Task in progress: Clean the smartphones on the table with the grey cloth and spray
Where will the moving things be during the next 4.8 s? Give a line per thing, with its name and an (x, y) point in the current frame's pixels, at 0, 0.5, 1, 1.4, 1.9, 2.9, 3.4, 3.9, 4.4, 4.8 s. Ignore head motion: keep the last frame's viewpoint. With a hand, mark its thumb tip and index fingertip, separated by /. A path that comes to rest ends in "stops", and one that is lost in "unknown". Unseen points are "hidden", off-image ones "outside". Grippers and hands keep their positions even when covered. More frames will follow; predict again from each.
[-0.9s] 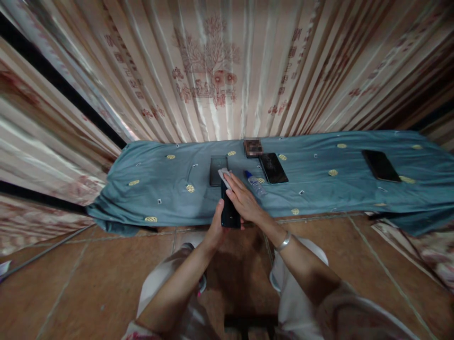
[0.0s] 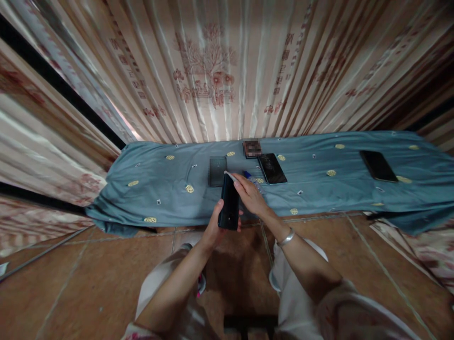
dark blue smartphone: (229, 202) (218, 193) (222, 200) (229, 205) (225, 196) (220, 194) (231, 206) (225, 195) (217, 190) (222, 193)
grey cloth: (229, 176) (223, 181) (217, 184) (226, 176) (231, 175) (214, 185) (227, 176) (232, 175) (223, 185) (227, 182)
left hand: (223, 198)/(238, 206) (207, 192)/(226, 190) (215, 196)/(226, 190) (224, 197)/(242, 203) (216, 193)/(236, 197) (209, 193)/(222, 186) (226, 197)/(241, 203) (217, 193)/(235, 197) (207, 189)/(225, 188) (213, 192)/(229, 191)
right hand: (235, 182)/(227, 173) (225, 197)/(220, 181) (220, 205)/(213, 186) (227, 192)/(224, 174) (231, 186)/(229, 170) (217, 211)/(210, 190) (229, 189)/(224, 173) (236, 180)/(230, 170) (226, 192)/(222, 182) (228, 191)/(225, 176)

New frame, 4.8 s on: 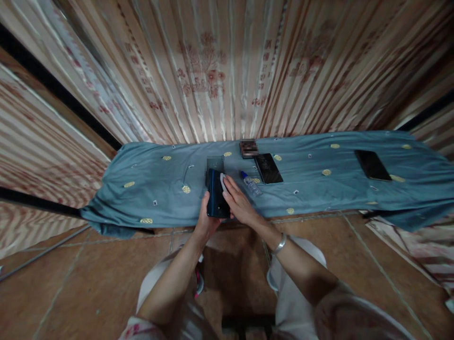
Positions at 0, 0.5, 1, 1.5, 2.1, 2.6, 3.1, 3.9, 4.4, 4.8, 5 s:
dark blue smartphone: (218, 194) (215, 193) (216, 193) (226, 205) (226, 200) (218, 194) (213, 190) (216, 191) (226, 205) stops
grey cloth: (223, 182) (221, 185) (215, 190) (225, 179) (228, 176) (224, 182) (219, 191) (218, 191) (225, 181) (227, 177) (227, 176)
left hand: (209, 192)/(225, 191) (207, 193)/(221, 189) (204, 192)/(220, 188) (224, 197)/(233, 201) (220, 196)/(236, 205) (212, 191)/(227, 194) (204, 189)/(219, 187) (206, 191)/(219, 185) (224, 196)/(233, 196) (227, 199)/(237, 206) (223, 197)/(238, 206)
right hand: (223, 192)/(221, 177) (217, 204)/(214, 183) (212, 214)/(205, 193) (220, 199)/(218, 177) (227, 186)/(225, 170) (225, 189)/(224, 177) (221, 197)/(216, 184) (213, 213)/(209, 189) (223, 196)/(219, 178) (228, 189)/(225, 171) (230, 185)/(225, 170)

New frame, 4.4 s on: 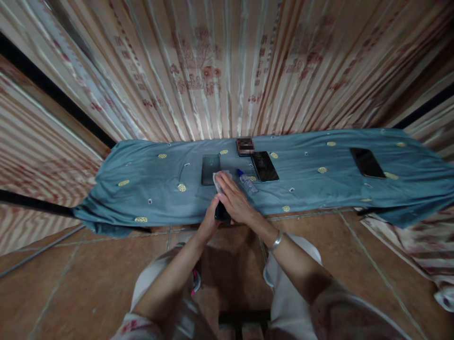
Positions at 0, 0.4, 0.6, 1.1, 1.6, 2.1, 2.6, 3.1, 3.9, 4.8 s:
dark blue smartphone: (221, 203) (225, 205) (223, 203) (218, 197) (215, 193) (214, 195) (224, 202) (222, 195) (215, 187) (232, 177)
grey cloth: (220, 179) (222, 176) (223, 175) (226, 174) (222, 179) (217, 182) (221, 175) (229, 168) (219, 184) (239, 188)
left hand: (219, 194)/(229, 194) (222, 197)/(232, 204) (218, 195)/(233, 205) (211, 193)/(229, 200) (207, 190)/(225, 195) (210, 192)/(220, 188) (220, 194)/(234, 203) (217, 191)/(232, 199) (208, 185)/(219, 182) (218, 185)/(226, 179)
right hand: (218, 194)/(214, 176) (223, 187)/(221, 170) (225, 183)/(220, 168) (232, 175)/(223, 168) (225, 183)/(221, 171) (214, 200)/(209, 181) (223, 185)/(219, 169) (232, 174)/(226, 166) (213, 212)/(215, 183) (250, 169)/(244, 177)

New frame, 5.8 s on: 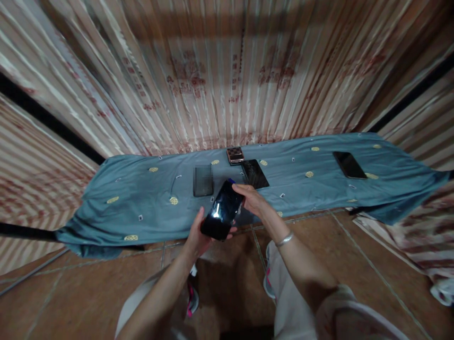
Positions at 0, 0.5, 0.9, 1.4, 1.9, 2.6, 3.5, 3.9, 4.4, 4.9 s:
dark blue smartphone: (223, 210) (223, 215) (220, 213) (209, 206) (216, 217) (208, 204) (210, 207) (211, 213) (202, 201) (190, 199)
grey cloth: (234, 192) (225, 184) (217, 185) (206, 197) (211, 192) (215, 190) (215, 191) (214, 191) (201, 204) (196, 206)
left hand: (204, 206)/(228, 214) (211, 212)/(231, 218) (210, 212)/(227, 214) (197, 208)/(210, 202) (210, 210)/(224, 211) (198, 205)/(211, 201) (200, 207)/(213, 202) (201, 206)/(214, 200) (188, 204)/(210, 200) (178, 201)/(196, 195)
right hand: (232, 186)/(230, 191) (231, 181)/(227, 186) (223, 194)/(214, 185) (211, 219)/(195, 212) (221, 198)/(208, 185) (216, 200)/(214, 183) (213, 201)/(212, 185) (207, 206)/(204, 187) (196, 226)/(187, 208) (200, 225)/(187, 213)

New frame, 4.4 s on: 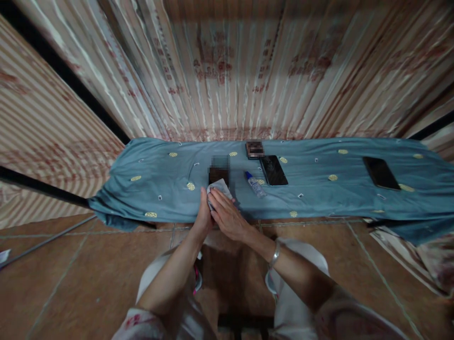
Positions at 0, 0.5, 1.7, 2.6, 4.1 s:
dark blue smartphone: (219, 189) (207, 185) (221, 194) (223, 195) (209, 188)
grey cloth: (219, 191) (213, 192) (222, 183) (230, 179) (209, 197)
left hand: (205, 189)/(227, 188) (196, 185)/(214, 182) (211, 192)/(224, 186) (212, 193)/(226, 189) (195, 186)/(218, 185)
right hand: (212, 211)/(205, 193) (215, 210)/(204, 198) (217, 202)/(216, 183) (226, 190)/(226, 174) (205, 223)/(201, 200)

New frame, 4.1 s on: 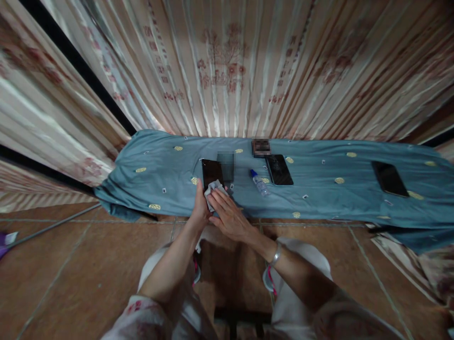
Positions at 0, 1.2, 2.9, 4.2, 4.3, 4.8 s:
dark blue smartphone: (214, 183) (224, 189) (229, 193) (226, 178) (230, 177) (220, 172)
grey cloth: (214, 193) (234, 179) (236, 174) (239, 196) (244, 193) (230, 185)
left hand: (200, 181)/(223, 181) (213, 187)/(227, 183) (220, 188)/(235, 192) (217, 173)/(231, 175) (219, 171)/(231, 172) (227, 173)/(226, 174)
right hand: (209, 218)/(206, 195) (230, 190)/(231, 173) (236, 182)/(235, 167) (236, 188)/(234, 187) (240, 185)/(239, 185) (230, 190)/(225, 185)

